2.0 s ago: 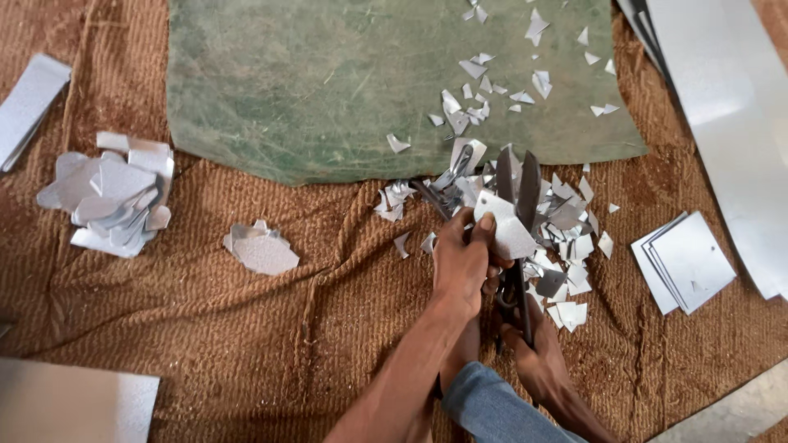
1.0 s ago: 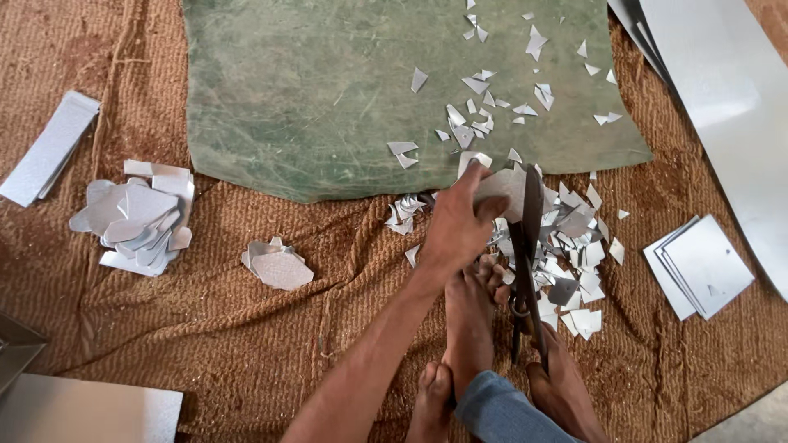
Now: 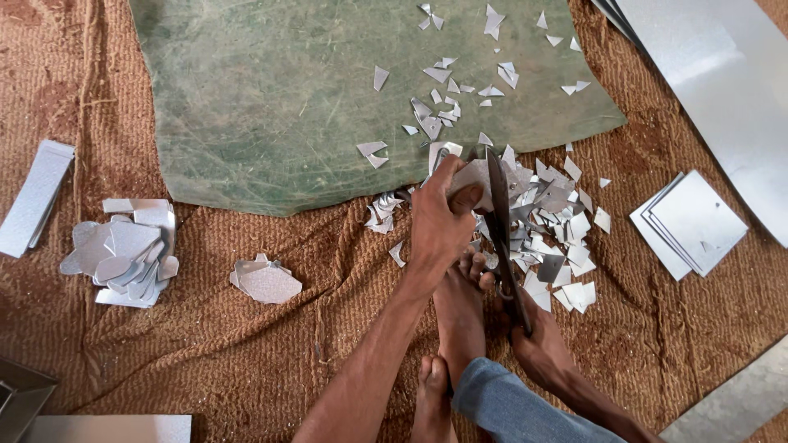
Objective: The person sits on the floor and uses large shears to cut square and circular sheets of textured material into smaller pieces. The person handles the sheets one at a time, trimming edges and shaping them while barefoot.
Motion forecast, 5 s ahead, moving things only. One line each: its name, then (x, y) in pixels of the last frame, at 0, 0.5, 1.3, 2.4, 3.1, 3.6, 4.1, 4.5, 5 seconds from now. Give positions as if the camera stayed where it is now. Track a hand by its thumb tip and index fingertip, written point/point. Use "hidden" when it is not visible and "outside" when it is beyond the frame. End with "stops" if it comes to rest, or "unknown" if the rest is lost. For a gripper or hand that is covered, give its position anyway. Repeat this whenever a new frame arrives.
small polygonal metal piece: (474, 185) (474, 185) (475, 200) (478, 230) (246, 290) (221, 281) stops
textured metal sheet: (699, 220) (699, 220) (699, 220) (699, 220) (699, 220) (699, 220) (707, 213) (673, 218) (672, 232)
stack of square metal sheets: (685, 226) (685, 226) (685, 226) (685, 226) (685, 226) (685, 226) (718, 219) (693, 223) (682, 236)
left hand: (476, 193)/(471, 166) (469, 188)/(470, 186) (483, 203)/(465, 212) (482, 223)/(480, 242) (254, 284)/(248, 283) (268, 280)/(254, 249) (232, 262)/(207, 232) (305, 274)/(294, 241) (320, 291)/(324, 261)
right hand: (506, 309)/(500, 296) (514, 321)/(502, 302) (518, 326)/(498, 291) (505, 304)/(511, 282) (503, 308)/(509, 295) (546, 306)/(549, 283) (667, 229)/(755, 171) (641, 241)/(705, 191) (663, 227)/(683, 225)

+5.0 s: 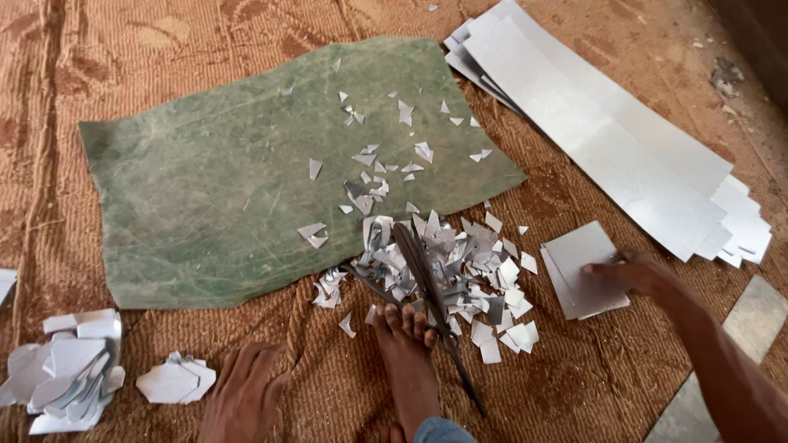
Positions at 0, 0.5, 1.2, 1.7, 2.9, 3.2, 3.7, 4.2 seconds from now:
textured metal sheet: (587, 267) (583, 266) (597, 261) (338, 381) (300, 351) (292, 336) (317, 318) (318, 281)
stack of square metal sheets: (584, 272) (582, 273) (600, 264) (361, 376) (266, 405) stops
left hand: (277, 379)/(279, 346) (308, 383)/(311, 359) (318, 383)/(320, 376) (340, 368)/(303, 349) (320, 367)/(282, 332) (321, 349)/(272, 312) (348, 330)/(289, 292) (355, 293)/(285, 278)
right hand: (579, 265)/(599, 259) (580, 270)/(586, 271) (611, 260)/(626, 243) (405, 358)/(428, 321) (482, 333)/(488, 316) (469, 358)/(471, 343) (470, 348)/(472, 346) (459, 354)/(460, 350)

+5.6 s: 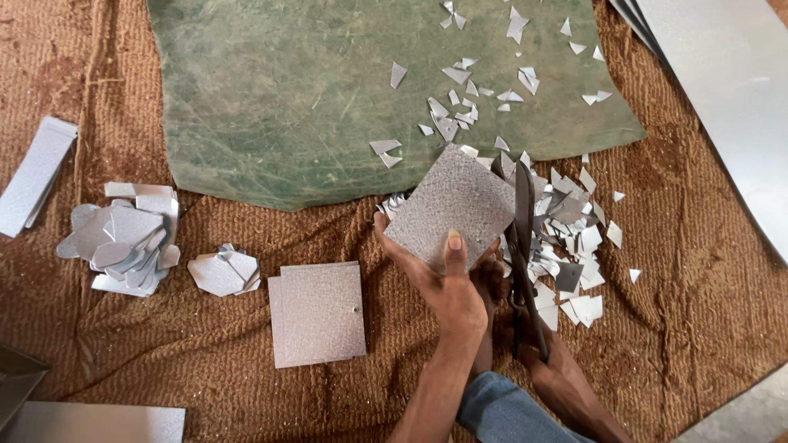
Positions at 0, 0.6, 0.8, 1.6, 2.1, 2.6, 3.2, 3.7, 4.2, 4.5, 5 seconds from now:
left hand: (457, 231)/(378, 219) (457, 234)/(381, 205) (458, 229)/(380, 196) (455, 232)/(393, 170) (452, 227)/(404, 154) (449, 222)/(420, 142) (453, 231)/(447, 141) (453, 223)/(466, 138) (444, 219)/(481, 135) (446, 226)/(492, 141) (440, 218)/(505, 148)
right hand: (517, 348)/(512, 327) (526, 354)/(512, 317) (523, 341)/(509, 328) (528, 351)/(518, 330) (527, 349)/(517, 326) (527, 348)/(515, 338) (527, 351)/(516, 342) (529, 348)/(518, 339) (528, 347)/(511, 329) (528, 360)/(514, 345) (522, 346)/(511, 338)

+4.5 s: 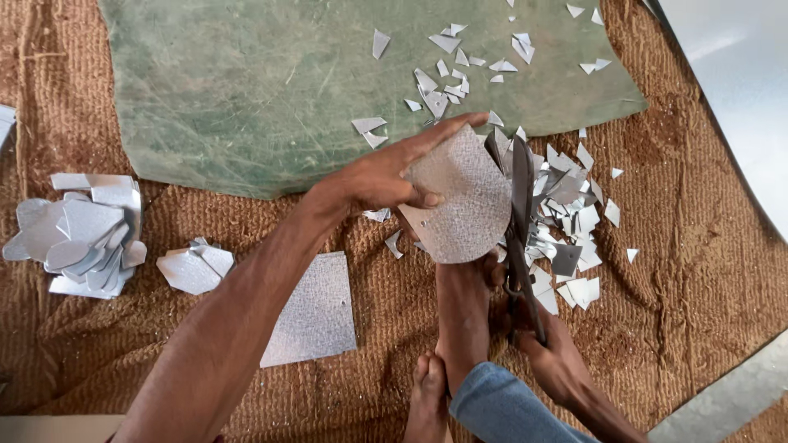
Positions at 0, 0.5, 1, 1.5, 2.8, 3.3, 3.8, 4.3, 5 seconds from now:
left hand: (437, 209)/(486, 114) (431, 200)/(499, 121) (466, 225)/(382, 175) (452, 221)/(397, 169) (442, 217)/(422, 140) (437, 214)/(433, 137) (437, 208)/(448, 137) (436, 212)/(455, 143) (431, 205)/(370, 146)
right hand: (524, 343)/(508, 329) (517, 329)/(505, 322) (513, 333)/(505, 317) (506, 320)/(505, 309) (512, 325)/(509, 321) (517, 326)/(506, 310) (512, 324)/(512, 312) (522, 334)/(506, 310) (515, 323)/(504, 314)

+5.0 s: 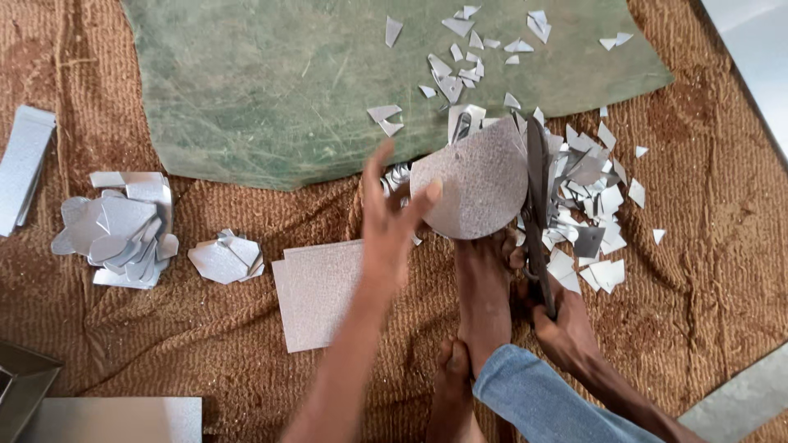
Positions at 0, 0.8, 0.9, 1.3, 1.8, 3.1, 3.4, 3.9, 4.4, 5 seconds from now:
textured metal sheet: (472, 181) (469, 181) (469, 181) (469, 185) (470, 185) (473, 177) (474, 169) (501, 117) (500, 117) (514, 127)
left hand: (450, 188)/(387, 134) (467, 202)/(408, 195) (468, 201)/(413, 182) (464, 199)/(415, 172) (461, 200)/(429, 159) (452, 188)/(440, 135) (450, 184)/(445, 118) (480, 116)/(514, 61) (496, 155)/(476, 135) (498, 163)/(483, 136)
right hand: (537, 307)/(525, 300) (530, 308)/(531, 301) (538, 314)/(523, 287) (531, 306)/(526, 295) (530, 303)/(530, 300) (544, 324)/(531, 291) (540, 326)/(526, 282) (531, 287)/(532, 301) (537, 310)/(521, 290) (536, 317)/(522, 297)

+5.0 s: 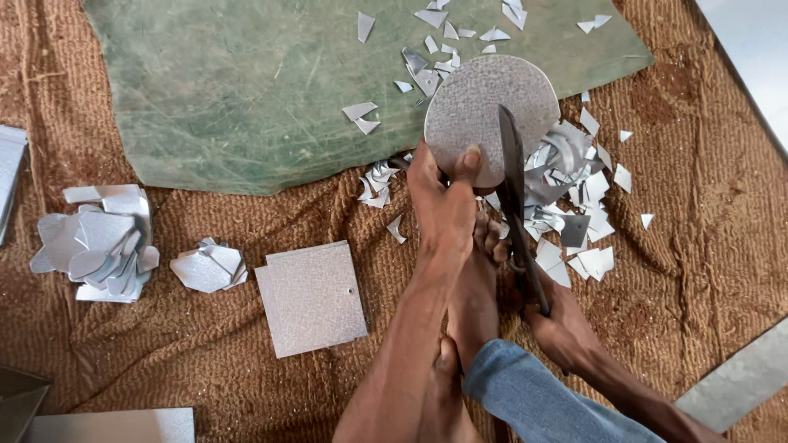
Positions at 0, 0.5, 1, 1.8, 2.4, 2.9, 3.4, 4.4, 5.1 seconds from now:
textured metal sheet: (491, 118) (498, 132) (499, 129) (503, 150) (502, 163) (502, 161) outside (496, 107) (493, 111)
left hand: (477, 155)/(461, 128) (483, 166)/(463, 131) (485, 162)/(470, 132) (490, 182)/(472, 148) (486, 187)/(472, 199) (488, 203)/(490, 219) (454, 37)/(452, 76) (458, 112)/(443, 88) (454, 116)/(440, 84)
right hand: (527, 308)/(513, 289) (539, 322)/(522, 272) (529, 298)/(514, 287) (524, 294)/(513, 288) (532, 334)/(522, 261) (531, 306)/(524, 258) (540, 321)/(529, 264) (541, 325)/(531, 268) (531, 303)/(515, 261)

